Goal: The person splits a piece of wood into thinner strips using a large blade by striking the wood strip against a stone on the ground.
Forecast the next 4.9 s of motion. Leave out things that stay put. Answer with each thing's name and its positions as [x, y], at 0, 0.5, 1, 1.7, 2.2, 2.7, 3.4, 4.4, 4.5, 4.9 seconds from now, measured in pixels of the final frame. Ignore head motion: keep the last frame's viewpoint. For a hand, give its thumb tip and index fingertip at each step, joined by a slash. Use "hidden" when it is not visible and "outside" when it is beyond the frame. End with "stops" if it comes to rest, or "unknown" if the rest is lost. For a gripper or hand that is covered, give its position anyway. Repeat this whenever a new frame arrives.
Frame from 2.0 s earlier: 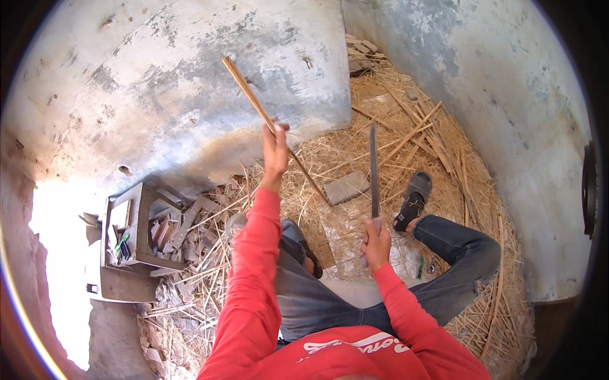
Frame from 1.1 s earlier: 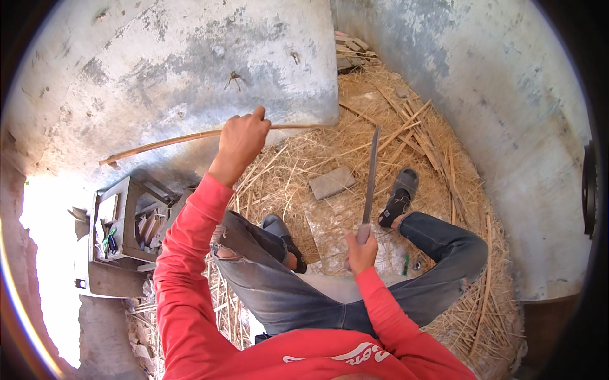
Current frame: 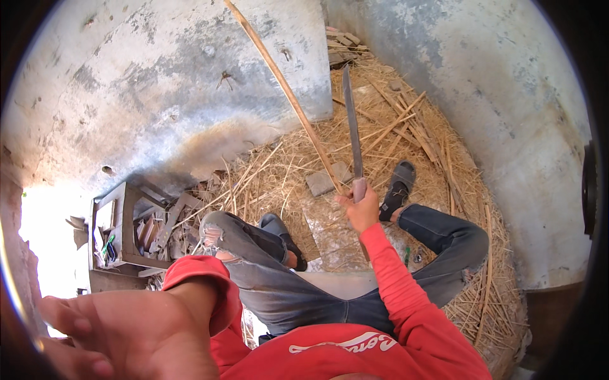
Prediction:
long thin wooden strip: [304, 122] [288, 133] [269, 116] [270, 116] [273, 112] [276, 110] [278, 106] [277, 105] [278, 104] [271, 106]
large machete blade: [355, 141] [345, 140] [336, 162] [355, 132] [362, 146] [389, 125] [441, 114] [376, 94] [402, 114] [327, 146]
right hand: [339, 196]/[353, 194] [326, 200]/[341, 194] [327, 208]/[339, 204] [364, 173]/[355, 188] [370, 177]/[362, 194] [393, 157]/[378, 176] [389, 164]/[371, 177] [365, 138]/[352, 160] [354, 168]/[344, 181] [345, 162]/[340, 183]

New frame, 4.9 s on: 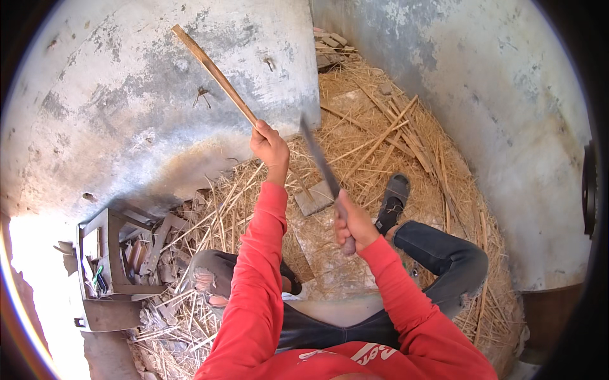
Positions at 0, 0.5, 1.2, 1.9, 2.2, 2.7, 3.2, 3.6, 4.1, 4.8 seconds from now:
long thin wooden strip: [262, 130] [248, 132] [261, 133] [258, 135] [267, 130] [246, 138] [236, 149] [228, 161] [234, 159] [253, 132]
large machete blade: [326, 175] [331, 225] [327, 201] [327, 178] [334, 221] [377, 147] [328, 229] [333, 230] [335, 218] [358, 214]
left hand: [260, 119]/[273, 133] [245, 121]/[261, 133] [256, 124]/[270, 137] [253, 123]/[267, 137] [258, 120]/[271, 134] [238, 132]/[253, 146] [226, 142]/[243, 153] [212, 156]/[232, 166] [211, 157]/[239, 167] [244, 125]/[263, 143]
right hand: [346, 193]/[340, 216] [339, 233]/[336, 248] [334, 221]/[331, 237] [337, 207]/[335, 226] [333, 235]/[331, 243] [357, 198]/[344, 209] [336, 246]/[333, 261] [341, 245]/[338, 261] [341, 230]/[341, 244] [359, 231]/[355, 250]

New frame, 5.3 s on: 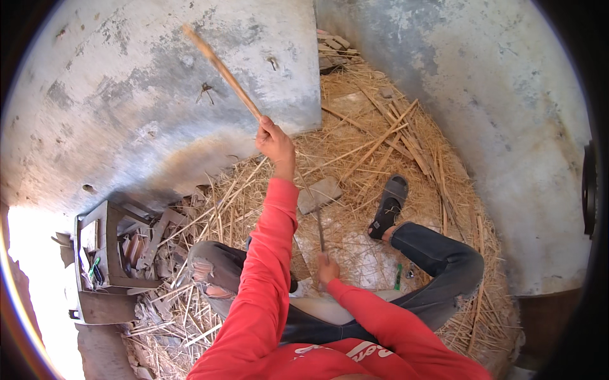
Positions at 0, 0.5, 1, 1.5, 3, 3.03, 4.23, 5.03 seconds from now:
long thin wooden strip: [265, 123] [258, 133] [251, 146] [267, 142] [262, 146] [262, 147] [256, 147] [268, 147]
large machete blade: [321, 236] [390, 126] [335, 198] [321, 224] [336, 183] [331, 192] [332, 218] [321, 220]
left hand: [258, 118]/[273, 137] [255, 125]/[266, 134] [250, 134]/[260, 150] [269, 128]/[276, 149] [258, 129]/[269, 148] [257, 129]/[269, 148] [252, 132]/[265, 150] [265, 134]/[277, 150]
right hand: [323, 248]/[323, 258] [380, 174]/[360, 193] [340, 224]/[335, 242] [327, 238]/[327, 253] [323, 230]/[320, 237] [320, 236]/[318, 242] stops

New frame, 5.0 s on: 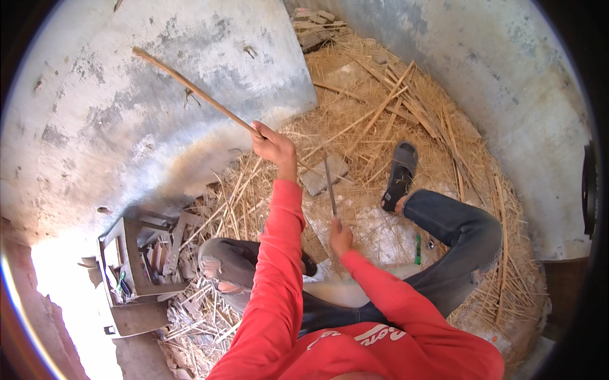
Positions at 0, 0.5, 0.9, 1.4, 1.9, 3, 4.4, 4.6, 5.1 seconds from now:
long thin wooden strip: [259, 135] [274, 124] [249, 137] [244, 147] [222, 157] [322, 195] [357, 215] [356, 214] [367, 207]
large machete blade: [332, 199] [336, 209] [352, 165] [334, 172] [336, 183] [489, 158] [461, 162] [459, 160] [455, 162]
left hand: [253, 122]/[269, 136] [267, 112]/[281, 127] [246, 123]/[261, 136] [240, 134]/[255, 144] [228, 145]/[235, 145] [254, 208]/[267, 193] outside outside [375, 275]/[363, 214]
right hand: [334, 218]/[335, 225] [338, 224]/[339, 235] [334, 211]/[333, 216] [335, 203]/[335, 215] [335, 210]/[335, 224] [412, 181]/[433, 183] [391, 184]/[414, 182] [388, 184]/[411, 182] [365, 220]/[391, 211]

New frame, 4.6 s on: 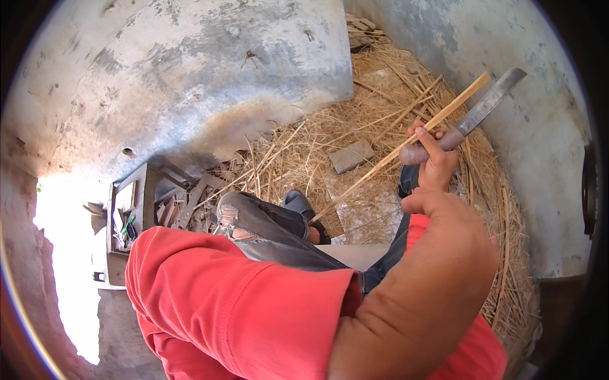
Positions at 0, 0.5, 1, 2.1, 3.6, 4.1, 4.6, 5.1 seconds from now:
long thin wooden strip: [394, 155] [409, 132] [329, 88] [316, 88] [340, 185] [366, 234] [374, 219] [374, 218]
large machete blade: [472, 119] [467, 106] [438, 98] [350, 154] [465, 127] [460, 175] [449, 167] [397, 186]
left hand: [425, 280]/[419, 267] [428, 134]/[420, 88] [348, 38]/[344, 28] [286, 29]/[299, 44] [202, 231]/[209, 237] [311, 253]/[298, 238] [313, 255]/[307, 251] [326, 252]/[313, 254]
right hand: [421, 131]/[437, 134] [407, 140]/[425, 139] [384, 154]/[400, 156] [369, 180]/[360, 202] [408, 152]/[416, 159] [423, 197]/[430, 203] [460, 206]/[459, 220] [425, 219]/[427, 235]

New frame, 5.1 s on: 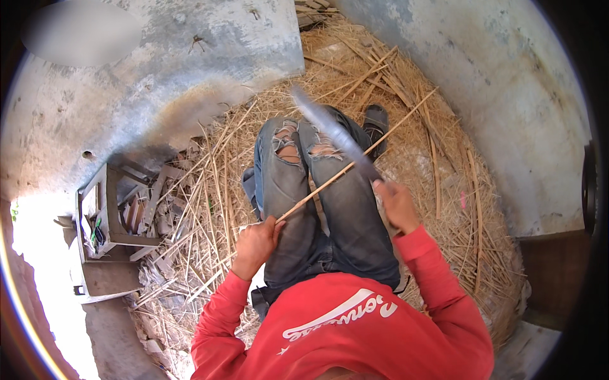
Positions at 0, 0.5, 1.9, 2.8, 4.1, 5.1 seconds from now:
long thin wooden strip: [328, 182] [334, 176] [348, 152] [344, 171] [309, 116] [265, 49]
large machete blade: [348, 147] [372, 142] [346, 155] [402, 124] [409, 55] [323, 90]
left hand: [282, 222]/[270, 227] [304, 202]/[291, 206] [333, 177]/[319, 184] [307, 206]/[303, 194] [165, 238]/[178, 166] [232, 16]/[253, 33]
right hand: [382, 178]/[388, 195] [398, 172]/[399, 193] [381, 175]/[382, 195] [414, 168]/[410, 183] [355, 93]/[374, 97] [335, 124]/[338, 134]

